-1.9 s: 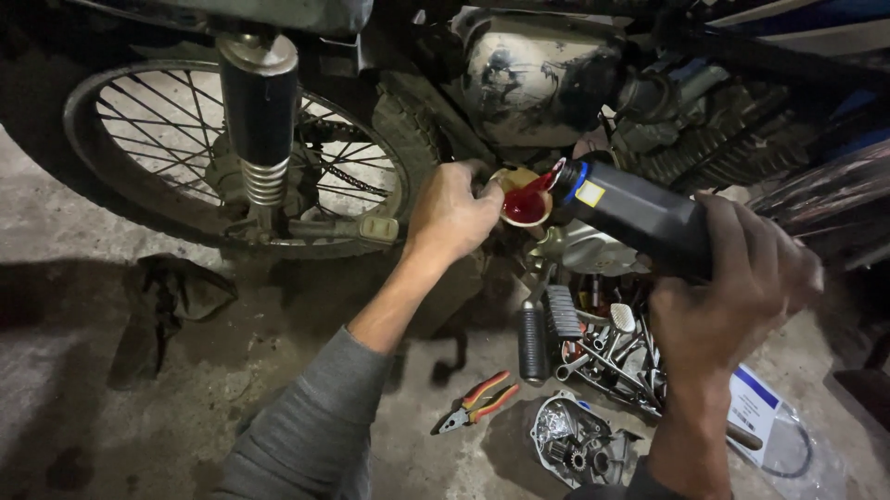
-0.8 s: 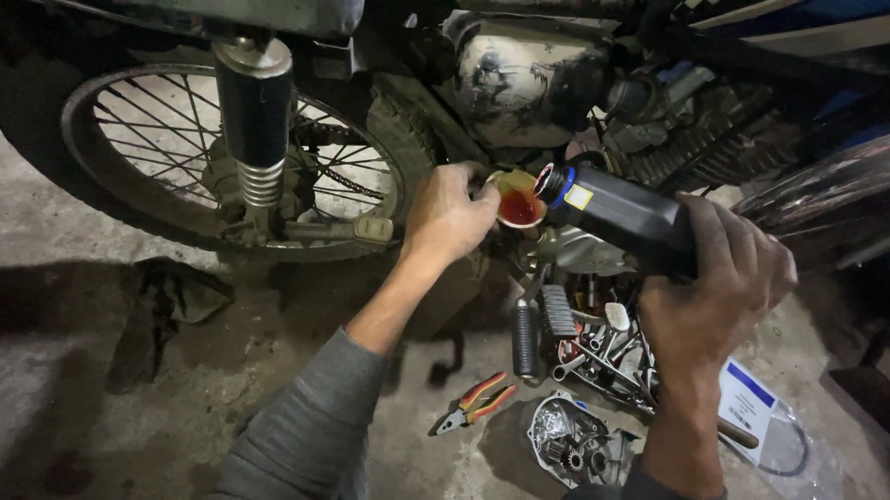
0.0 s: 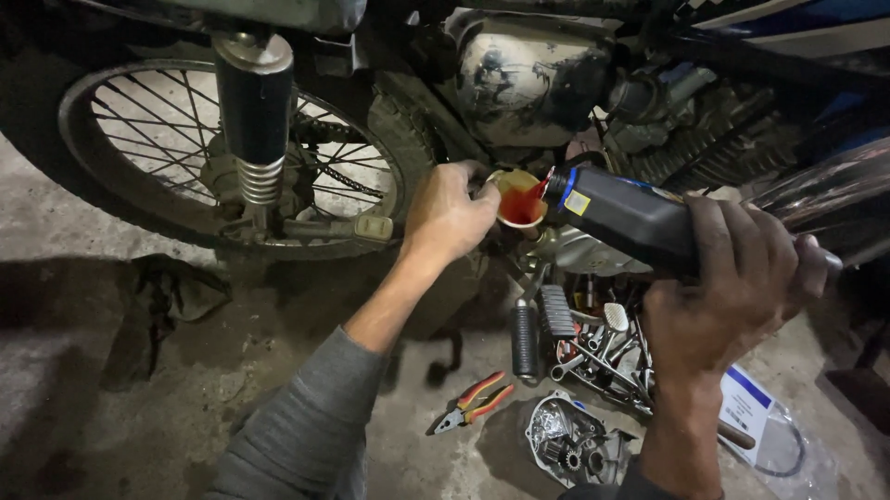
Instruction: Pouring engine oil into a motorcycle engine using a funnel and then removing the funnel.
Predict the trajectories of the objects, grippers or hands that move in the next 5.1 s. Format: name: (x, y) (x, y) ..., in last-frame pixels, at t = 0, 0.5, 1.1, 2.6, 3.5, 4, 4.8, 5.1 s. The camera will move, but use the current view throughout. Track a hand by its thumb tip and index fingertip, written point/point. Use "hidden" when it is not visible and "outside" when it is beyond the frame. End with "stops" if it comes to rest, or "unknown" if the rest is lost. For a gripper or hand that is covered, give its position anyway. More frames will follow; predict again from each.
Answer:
black motor oil bottle with blue label: (665, 229) (677, 228) (665, 227) (659, 220) (670, 231) (672, 224) (723, 188) (741, 179)
right hand: (665, 276)/(693, 202) (686, 268)/(708, 201) (671, 273)/(697, 202) (673, 265)/(701, 204) (676, 263)/(684, 202) (676, 266)/(687, 200) (725, 231)/(713, 162) (742, 203)/(707, 154)

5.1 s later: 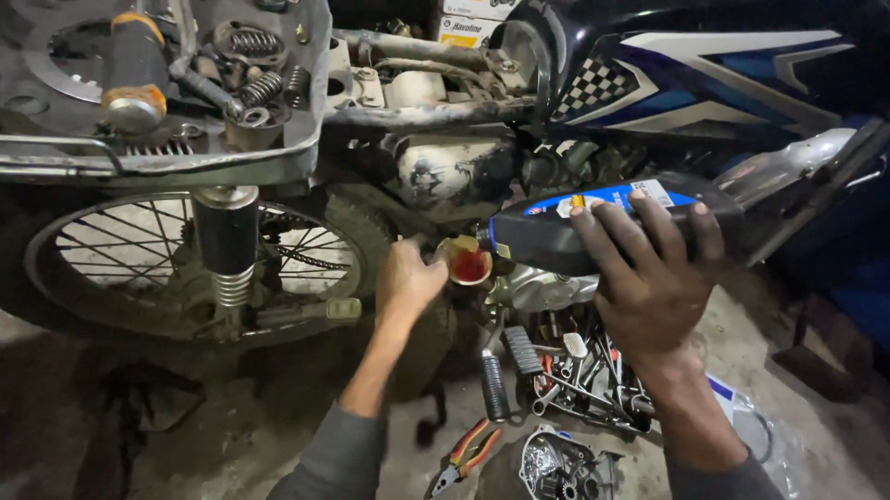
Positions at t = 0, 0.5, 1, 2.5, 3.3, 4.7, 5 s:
black motor oil bottle with blue label: (608, 226) (571, 215) (587, 194) (505, 187) (513, 194) (549, 182) (547, 185)
left hand: (444, 255)/(435, 265) (445, 251)/(437, 262) (447, 248)/(428, 242) (436, 244)/(439, 255) (432, 242)/(428, 241) stops
right hand: (613, 244)/(580, 211) (543, 244)/(520, 227) (545, 216)/(529, 212) (491, 242)/(532, 125) (503, 254)/(537, 190) (521, 236)/(539, 210) (519, 239)/(539, 223)

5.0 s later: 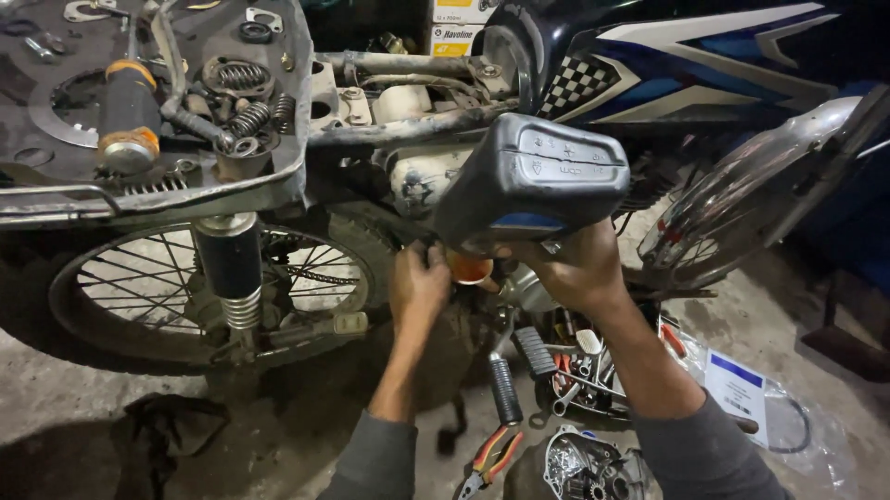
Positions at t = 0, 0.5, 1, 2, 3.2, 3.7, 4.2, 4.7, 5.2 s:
black motor oil bottle with blue label: (528, 185) (530, 190) (542, 182) (542, 188) (547, 183) (531, 308) (514, 324) (540, 321) (566, 303)
yellow long-spout funnel: (470, 268) (470, 269) (468, 265) (467, 266) (463, 262) (454, 257) (446, 251) (457, 261) (454, 268)
right hand: (506, 241)/(525, 224) (509, 247)/(530, 242) (502, 240)/(515, 241) (503, 235)/(517, 225) (493, 233)/(506, 228) (513, 265)/(511, 241) (545, 317)/(543, 291) (546, 345)/(566, 282) (556, 322)/(604, 281)

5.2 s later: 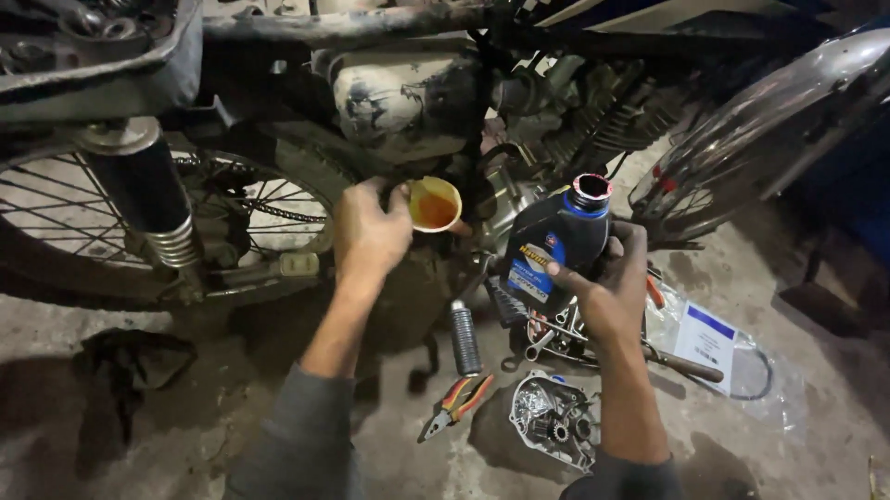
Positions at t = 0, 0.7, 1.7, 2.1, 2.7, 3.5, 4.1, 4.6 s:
yellow long-spout funnel: (434, 207) (414, 204) (422, 203) (427, 204) (432, 207) (426, 207) (417, 204) (386, 212)
left hand: (397, 185)/(398, 196) (375, 181)/(383, 178) (385, 183)/(393, 183) (391, 179)/(406, 174) (396, 183)/(410, 170) (392, 182)/(405, 166) (383, 182)/(396, 167) (329, 200)/(335, 208)

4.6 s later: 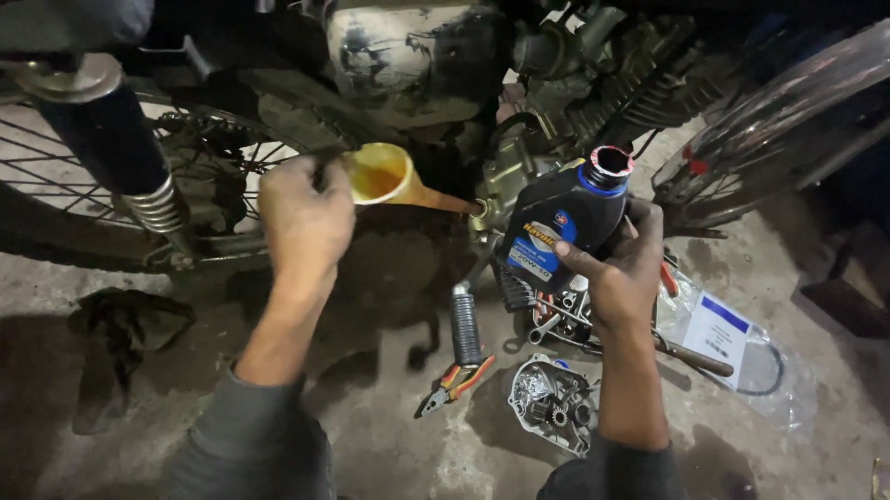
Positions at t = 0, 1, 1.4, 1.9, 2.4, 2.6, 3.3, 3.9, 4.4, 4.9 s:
black motor oil bottle with blue label: (567, 226) (614, 228) (630, 227) (813, 289) outside outside outside outside outside outside
yellow long-spout funnel: (392, 181) (350, 132) (407, 149) (455, 167) outside outside outside outside outside outside
left hand: (330, 165)/(338, 173) (222, 121)/(230, 116) (276, 124)/(287, 115) (331, 176)/(322, 150) (605, 374)/(628, 349) outside/(763, 485) outside outside outside outside
right hand: (550, 242)/(610, 201) (569, 257)/(622, 213) (563, 258)/(617, 210) (600, 283)/(635, 217) (768, 484)/outside outside outside outside outside outside

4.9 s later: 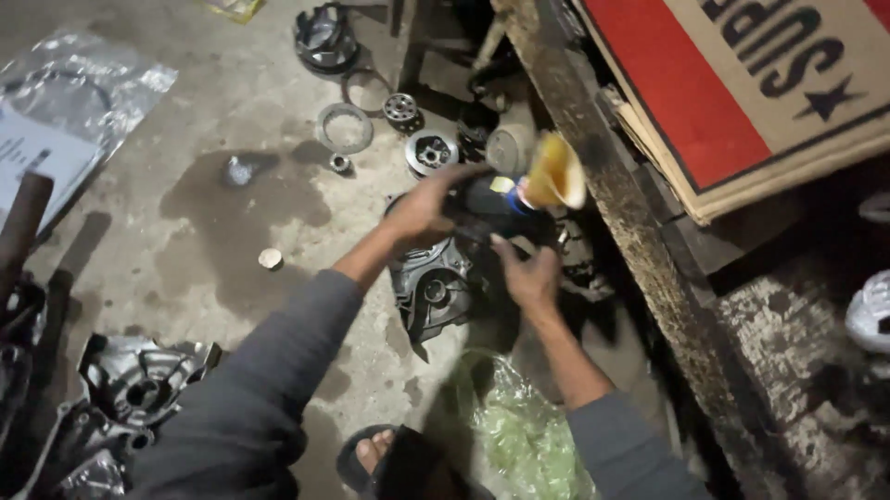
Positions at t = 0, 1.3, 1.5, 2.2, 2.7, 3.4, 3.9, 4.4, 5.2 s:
black motor oil bottle with blue label: (498, 211) (533, 233) (529, 231) (413, 454) hidden hidden hidden hidden hidden
yellow long-spout funnel: (553, 176) (593, 198) (590, 198) (478, 435) hidden hidden hidden hidden hidden
left hand: (489, 231)/(492, 163) (357, 384)/(360, 366) (349, 384)/(354, 366) (181, 281)/(225, 266) unknown
right hand: (492, 238)/(514, 231) (518, 241)/(554, 241) (521, 243)/(554, 240) (103, 412)/(75, 370) outside outside unknown

